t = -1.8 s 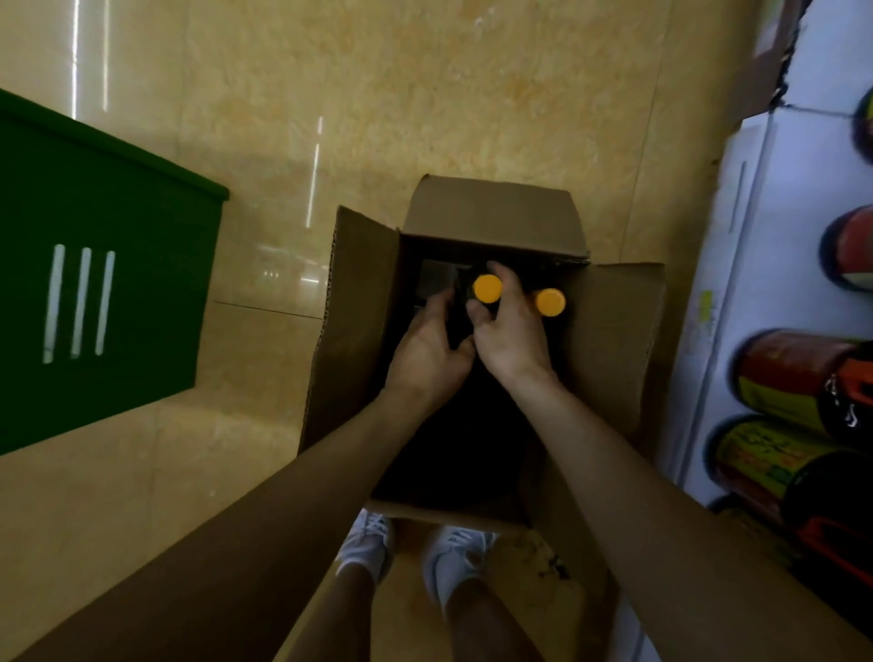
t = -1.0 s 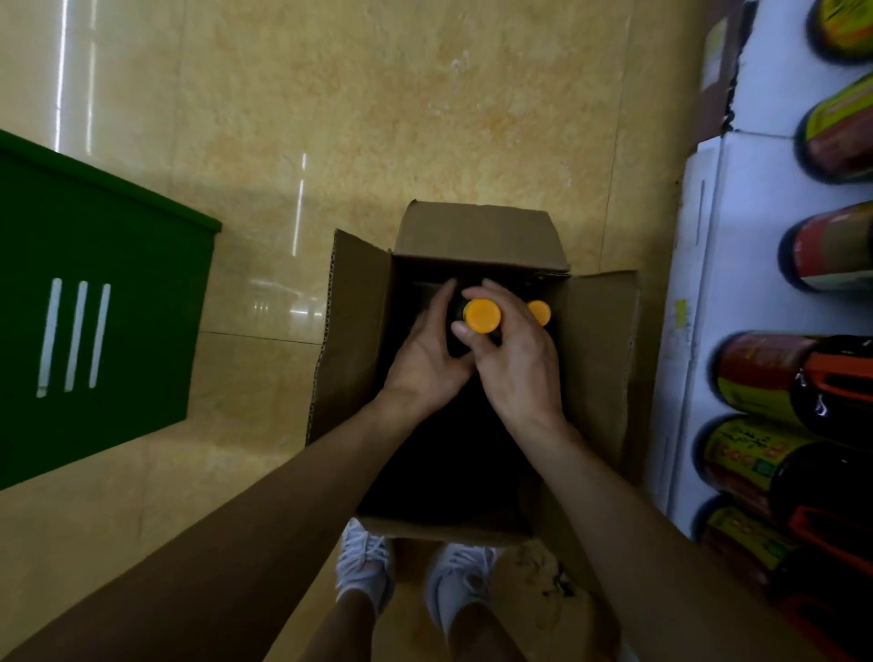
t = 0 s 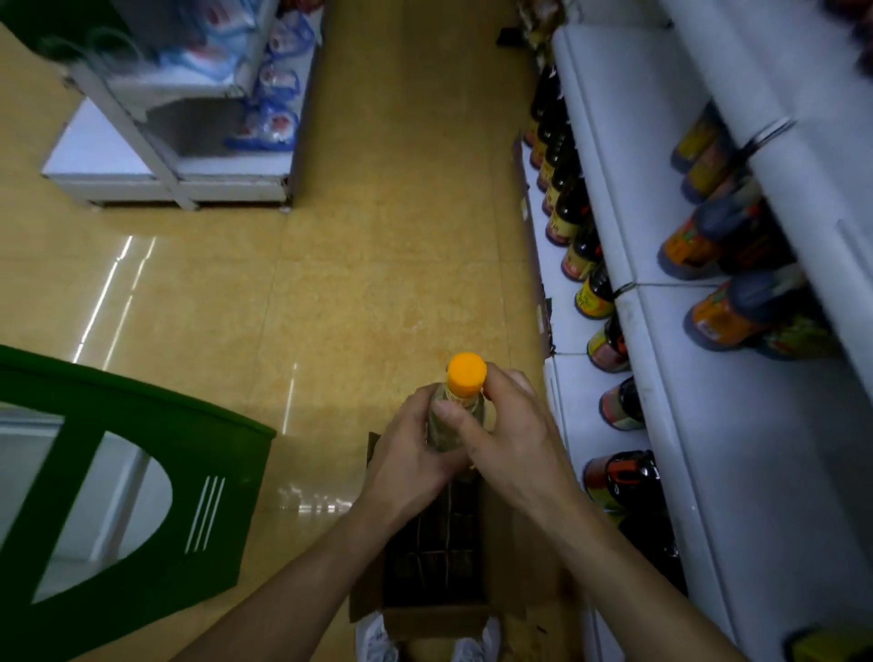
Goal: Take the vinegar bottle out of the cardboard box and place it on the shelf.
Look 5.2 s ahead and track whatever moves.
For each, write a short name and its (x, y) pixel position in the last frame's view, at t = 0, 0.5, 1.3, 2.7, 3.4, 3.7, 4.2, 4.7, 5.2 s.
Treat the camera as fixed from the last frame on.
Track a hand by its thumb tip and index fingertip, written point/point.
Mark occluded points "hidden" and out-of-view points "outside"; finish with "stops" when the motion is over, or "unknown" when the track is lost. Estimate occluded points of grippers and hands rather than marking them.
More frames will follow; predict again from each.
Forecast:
clear white vinegar bottle with orange cap: (457, 412) (546, 253) hidden hidden hidden hidden hidden hidden hidden
left hand: (482, 439)/(462, 390) (581, 345)/(552, 214) unknown
right hand: (441, 402)/(452, 387) (512, 123)/(517, 133) unknown

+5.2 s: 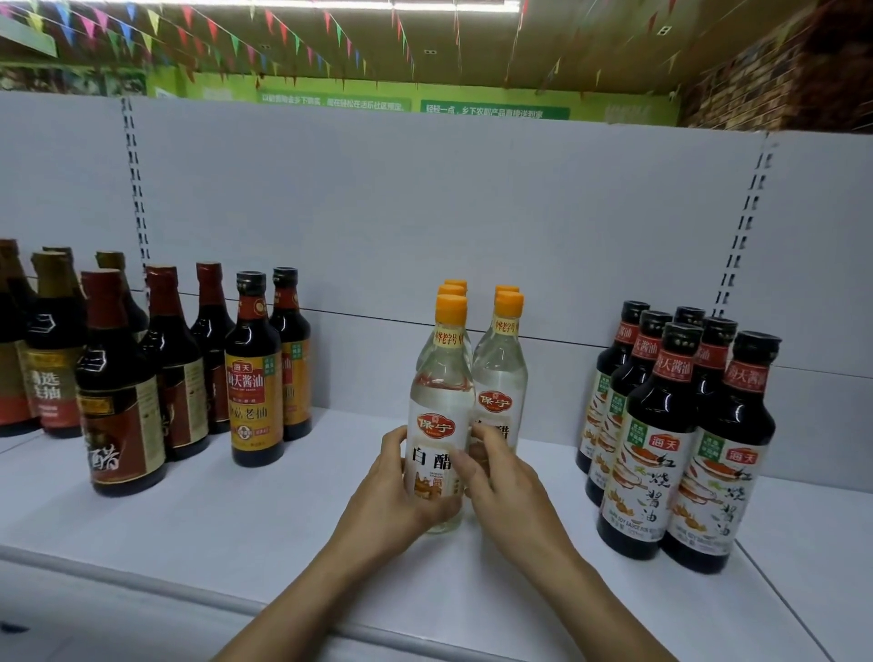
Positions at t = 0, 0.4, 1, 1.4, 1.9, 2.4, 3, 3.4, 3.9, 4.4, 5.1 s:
left hand: (460, 498)/(423, 430) (461, 497)/(430, 428) (457, 488)/(422, 420) (458, 492)/(404, 407) (318, 493)/(233, 420) outside unknown
right hand: (453, 447)/(455, 429) (445, 466)/(452, 437) (441, 468)/(447, 440) (454, 457)/(467, 414) (311, 477)/(304, 420) outside outside outside outside outside outside

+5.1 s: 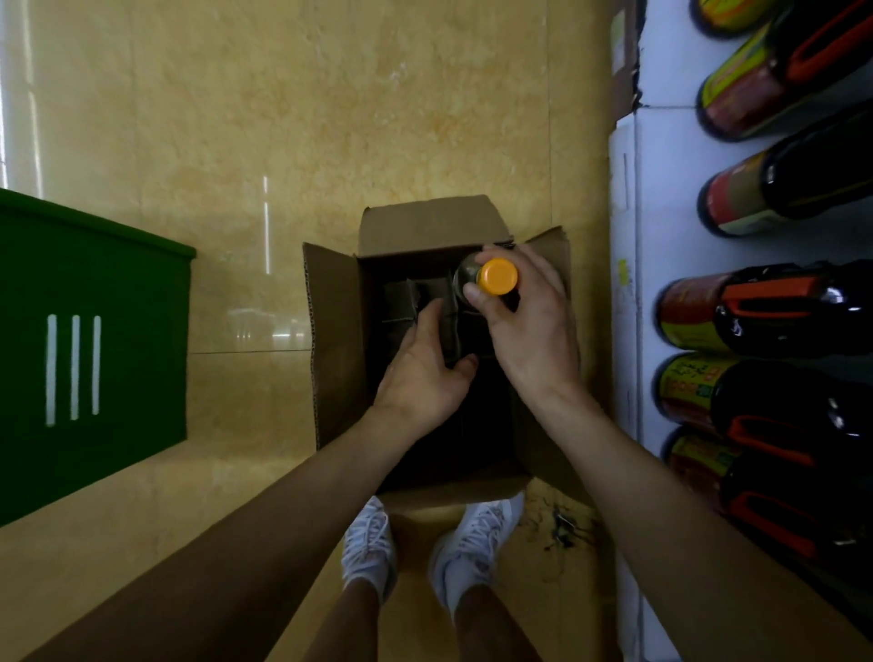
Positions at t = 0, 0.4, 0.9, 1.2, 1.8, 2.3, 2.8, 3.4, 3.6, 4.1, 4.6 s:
clear white vinegar bottle with orange cap: (484, 284) (573, 178) hidden hidden hidden hidden hidden hidden hidden hidden hidden
left hand: (474, 354)/(438, 289) (633, 273)/(498, 114) unknown
right hand: (472, 288)/(480, 255) (576, 79)/(607, 37) unknown

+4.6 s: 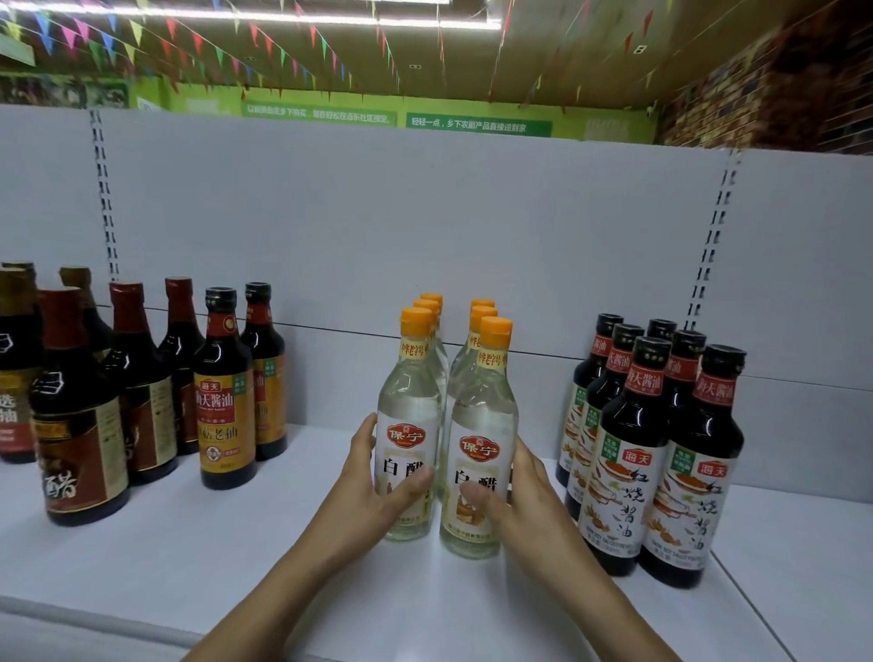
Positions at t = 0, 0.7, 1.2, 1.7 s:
left hand: (436, 465)/(391, 407) (432, 459)/(415, 417) (369, 390)/(427, 415) (390, 402)/(435, 426)
right hand: (459, 481)/(483, 424) (447, 480)/(469, 428) (523, 398)/(504, 406) (505, 419)/(455, 431)

